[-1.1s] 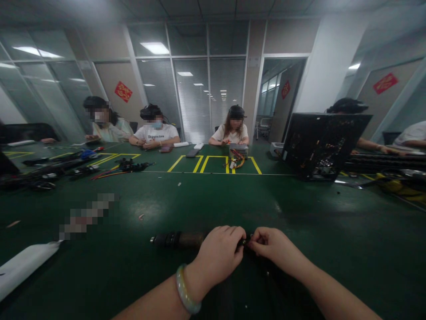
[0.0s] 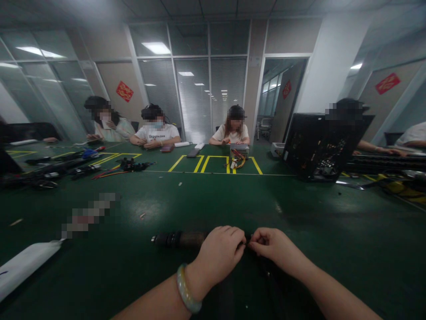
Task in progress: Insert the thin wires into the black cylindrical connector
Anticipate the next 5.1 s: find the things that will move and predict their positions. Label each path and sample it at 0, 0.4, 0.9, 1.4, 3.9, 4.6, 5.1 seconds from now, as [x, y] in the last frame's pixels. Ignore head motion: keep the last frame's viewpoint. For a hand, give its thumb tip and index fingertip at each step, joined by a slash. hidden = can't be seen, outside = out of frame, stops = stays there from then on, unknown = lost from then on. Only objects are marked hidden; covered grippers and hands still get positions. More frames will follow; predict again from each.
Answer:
black cylindrical tool with attached cable: [200, 240] [200, 240] [200, 240] [200, 240] hidden hidden [219, 237]
left hand: [243, 246]/[244, 245] [242, 247]/[245, 243] [242, 247]/[245, 243] [243, 245]/[244, 244] [254, 264]/[262, 254] [254, 264]/[263, 254] [256, 255]/[262, 232]

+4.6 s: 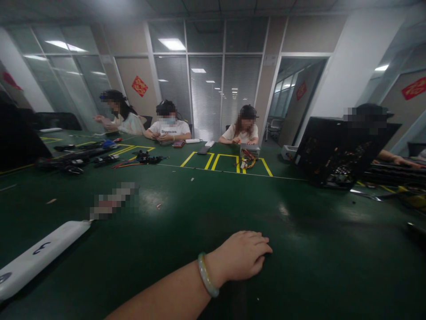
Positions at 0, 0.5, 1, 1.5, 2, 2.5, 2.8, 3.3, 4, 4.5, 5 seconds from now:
black cylindrical tool with attached cable: hidden [232, 232] [215, 231] [218, 234] [216, 230] stops
left hand: [266, 260]/[275, 253] [270, 252]/[276, 232] [263, 239]/[261, 218] [259, 252]/[260, 239] [253, 244]/[252, 239] [254, 241]/[252, 237] [253, 241]/[254, 238] [253, 241]/[253, 236] [254, 242]/[255, 239] stops

